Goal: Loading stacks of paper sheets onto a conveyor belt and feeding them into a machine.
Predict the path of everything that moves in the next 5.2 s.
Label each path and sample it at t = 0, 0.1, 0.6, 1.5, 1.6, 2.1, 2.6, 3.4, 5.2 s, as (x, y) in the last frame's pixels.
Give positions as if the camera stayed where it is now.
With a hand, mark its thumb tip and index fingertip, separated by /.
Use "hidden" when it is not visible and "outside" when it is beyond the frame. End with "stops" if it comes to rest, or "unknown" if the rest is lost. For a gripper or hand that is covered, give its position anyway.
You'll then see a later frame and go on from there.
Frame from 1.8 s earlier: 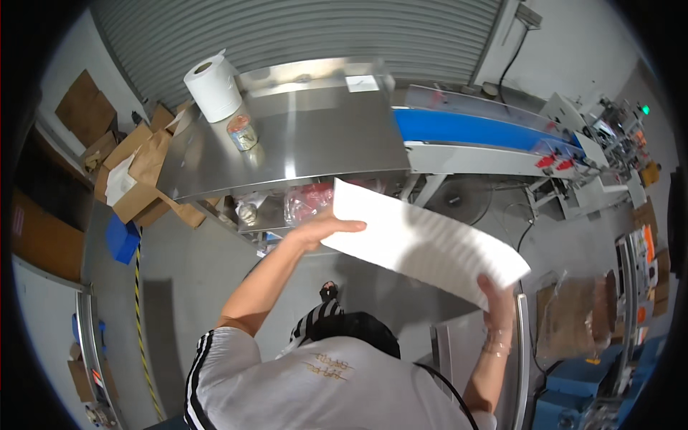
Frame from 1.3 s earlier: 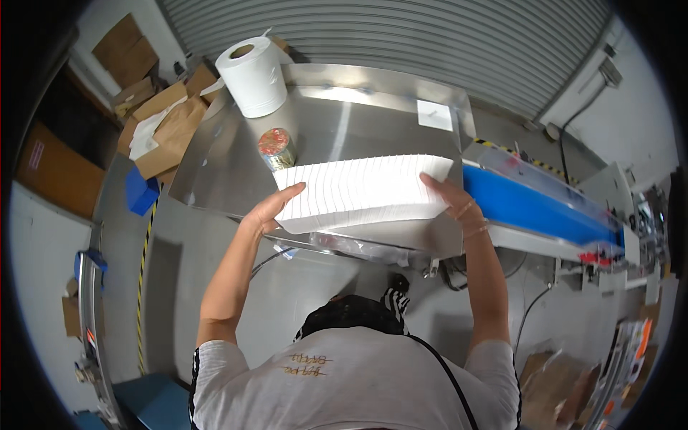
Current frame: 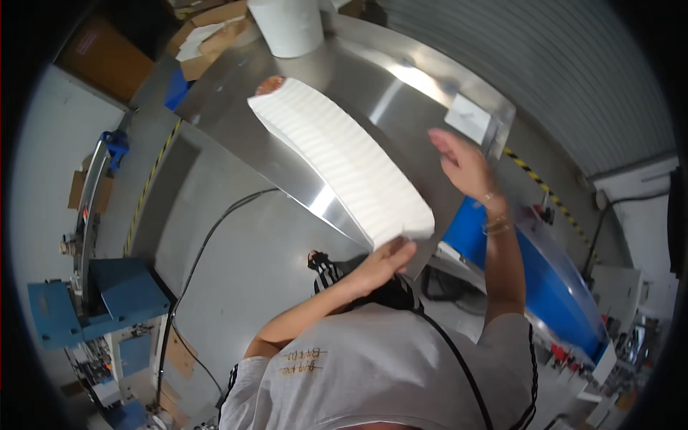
long row of white folded paper sheets: (344, 167) (341, 164) (353, 170) (357, 167) (356, 167) (354, 163) (354, 163) (351, 159) (343, 150)
small white paper stack: hidden hidden (437, 227) (491, 237) (502, 246) (551, 286) (551, 286) (551, 286) hidden
small white paper stack: hidden hidden hidden hidden hidden (434, 234) (531, 267) (531, 267) hidden
small white paper stack: hidden hidden hidden hidden hidden hidden hidden (473, 236) (590, 311)
left hand: (412, 242)/(413, 240) (415, 240)/(410, 234) (410, 243)/(422, 220) (397, 232)/(411, 216) (395, 232)/(410, 218) (396, 231)/(403, 207) (386, 226)/(400, 212) (385, 218)/(396, 203) (380, 225)/(392, 206)
right hand: (437, 161)/(432, 130) (440, 238)/(441, 194) (425, 234)/(433, 209) (502, 233)/(504, 233) (509, 241)/(520, 243) (443, 232)/(447, 223) (462, 237)/(478, 216) (472, 225)/(473, 231) (410, 215)/(416, 195)

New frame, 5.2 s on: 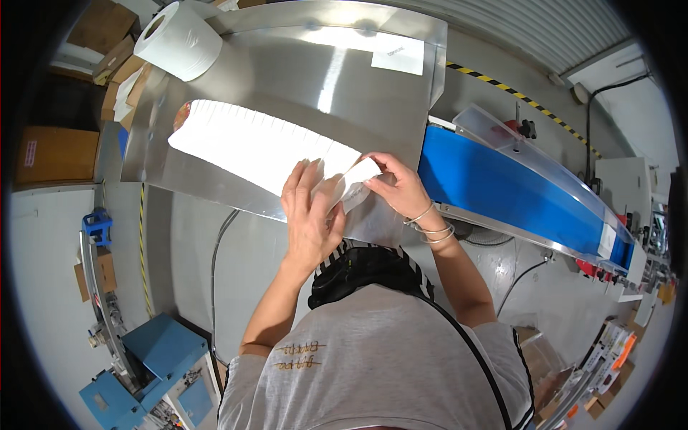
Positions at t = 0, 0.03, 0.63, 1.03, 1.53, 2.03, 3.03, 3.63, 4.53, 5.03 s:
long row of white folded paper sheets: (263, 148) (264, 148) (268, 148) (269, 150) (264, 149) (262, 147) (256, 145) (246, 141) stops
small white paper stack: (360, 178) (361, 178) (367, 180) (420, 186) (529, 198) (529, 198) (529, 198) hidden hidden hidden
small white paper stack: hidden hidden hidden hidden (361, 179) (455, 173) (576, 228) (576, 228) hidden hidden
small white paper stack: hidden hidden hidden hidden hidden hidden (455, 173) (619, 272) stops
small white paper stack: hidden hidden hidden hidden hidden hidden hidden (334, 187) (623, 266) (623, 266)
small white paper stack: hidden hidden hidden hidden hidden hidden hidden hidden (331, 172) (480, 176)
left hand: (335, 207)/(338, 184) (335, 206)/(340, 183) (337, 210)/(351, 188) (337, 194)/(330, 177) (330, 193)/(336, 179) (320, 188)/(323, 172) (312, 180)/(316, 165) (309, 178)/(311, 160) (307, 175)/(306, 159) (297, 172)/(301, 157)
right hand: (368, 182)/(366, 158) (368, 182)/(367, 157) (375, 186)/(378, 158) (441, 172)/(443, 167) (410, 181)/(417, 152) (468, 164)/(477, 167) (466, 162)/(475, 164) (365, 175)/(364, 154) (354, 175)/(352, 150) (467, 162)/(488, 149)

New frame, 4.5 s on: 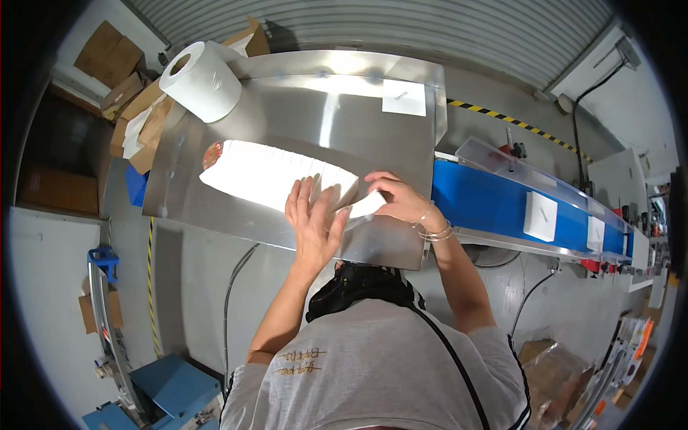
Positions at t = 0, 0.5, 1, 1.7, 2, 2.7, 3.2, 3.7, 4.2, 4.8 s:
long row of white folded paper sheets: (277, 177) (277, 180) (272, 178) (270, 174) (268, 178) (278, 177) (264, 174) (255, 173) stops
small white paper stack: (365, 204) (482, 198) (586, 232) (586, 232) (586, 232) (586, 232) (586, 232) hidden hidden hidden
small white paper stack: hidden hidden (382, 202) (522, 211) (522, 211) (522, 211) (522, 211) (522, 211) (522, 211) hidden
small white paper stack: hidden hidden hidden (329, 194) (431, 197) (566, 208) stops
small white paper stack: hidden hidden hidden hidden hidden hidden (390, 195) (500, 205) stops
small white paper stack: hidden hidden hidden hidden hidden hidden hidden (230, 155) (427, 188) (601, 222)
left hand: (337, 211)/(335, 197) (326, 209)/(330, 195) (320, 205)/(319, 190) (325, 208)/(325, 190) (311, 206)/(313, 191) (310, 206)/(316, 193) (304, 196)/(305, 182) (304, 199)/(307, 185) (297, 192)/(299, 178) (298, 188)/(290, 170)
right hand: (374, 209)/(370, 187) (469, 188)/(485, 174) (399, 194)/(403, 183) (359, 204)/(355, 181) (457, 186)/(459, 190) (426, 191)/(435, 168) (411, 186)/(410, 182) (372, 193)/(372, 166) (453, 184)/(458, 184) (332, 191)/(333, 172)

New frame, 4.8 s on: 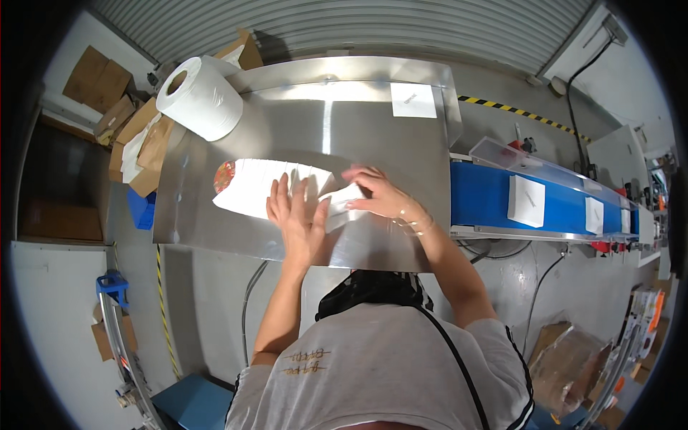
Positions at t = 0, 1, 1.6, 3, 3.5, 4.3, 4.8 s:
long row of white folded paper sheets: (272, 189) (273, 188) (260, 192) (254, 188) (261, 189) (260, 189) (251, 183)
small white paper stack: (342, 204) (551, 206) (551, 206) hidden hidden hidden hidden
small white paper stack: hidden (393, 194) (608, 219) (608, 219) (608, 219) hidden hidden
small white paper stack: hidden hidden (319, 197) (589, 214) (589, 214) (589, 214) hidden
small white paper stack: hidden hidden hidden (270, 203) (467, 194) (544, 213) (544, 213)
small white paper stack: hidden hidden hidden hidden hidden (462, 186) (461, 206)
left hand: (320, 204)/(310, 186) (305, 205)/(301, 192) (298, 209)/(303, 196) (284, 200)/(276, 185) (281, 201)/(280, 188) (269, 198)/(268, 186) (277, 198)/(276, 188)
right hand: (353, 203)/(352, 183) (353, 199)/(354, 181) (379, 198)/(379, 172) (338, 192)/(336, 177) (461, 174)/(479, 159) (476, 177)/(491, 174) (307, 184)/(301, 162)

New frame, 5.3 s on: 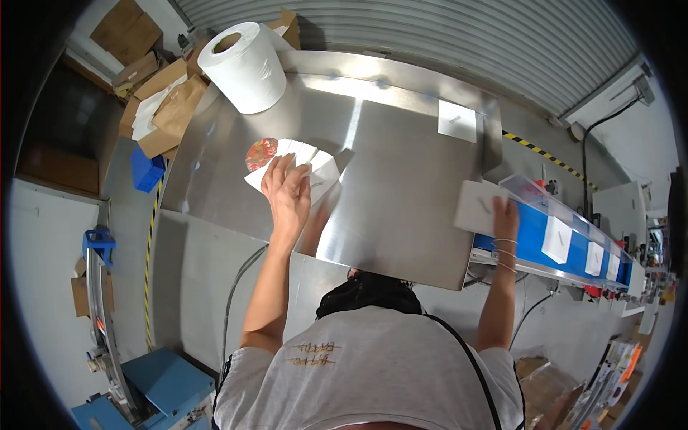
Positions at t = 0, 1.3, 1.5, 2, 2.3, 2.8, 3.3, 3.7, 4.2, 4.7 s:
long row of white folded paper sheets: (295, 170) (283, 166) (290, 162) (300, 165) (296, 168) (287, 156) (285, 171) (405, 187) (415, 214) (425, 214)
small white paper stack: (480, 207) (615, 267) (615, 267) (615, 267) (615, 267) (615, 267) hidden hidden hidden hidden
small white paper stack: hidden (319, 187) (344, 180) (478, 205) (619, 276) stops
small white paper stack: hidden hidden hidden hidden hidden (267, 168) (437, 203) (539, 228) (595, 268) (595, 268)
left hand: (304, 182)/(307, 170) (291, 184)/(295, 172) (302, 186)/(303, 171) (287, 171)/(289, 155) (285, 178)/(287, 163) (283, 178)/(288, 166) (271, 172)/(269, 157) (398, 215)/(406, 203) (394, 210)/(384, 198) (400, 196)/(402, 185)
right hand: (493, 199)/(498, 199) (416, 192)/(420, 170) (325, 187)/(318, 161) (489, 208)/(488, 195) (466, 189)/(483, 172) (318, 171)/(315, 149) (403, 178)/(404, 178) (533, 218)/(549, 215) (434, 216)/(445, 206) (446, 217)/(454, 203)

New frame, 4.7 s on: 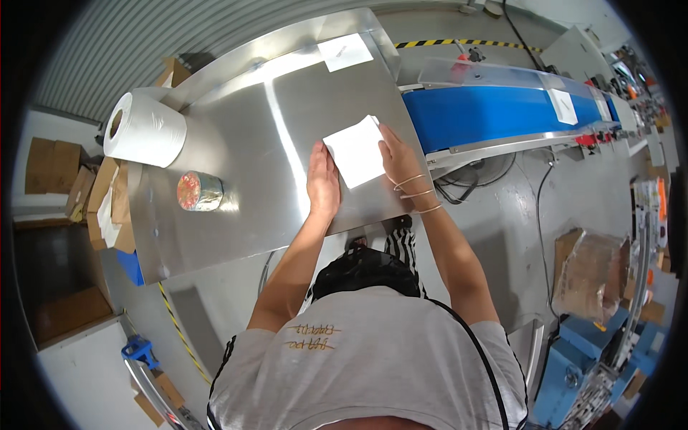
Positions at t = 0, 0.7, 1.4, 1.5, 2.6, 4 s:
long row of white folded paper sheets: (357, 152) (359, 152) (366, 162) (366, 163) (366, 138) hidden
left hand: (318, 151)/(321, 140) (362, 187)/(353, 153) (363, 177)/(353, 157) (362, 177)/(351, 157) (367, 153)/(370, 120) (506, 425)/(504, 416)
right hand: (379, 143)/(381, 126) (368, 157)/(383, 150) (382, 173)/(383, 144) (382, 171)/(382, 145) (427, 306)/(438, 293) outside

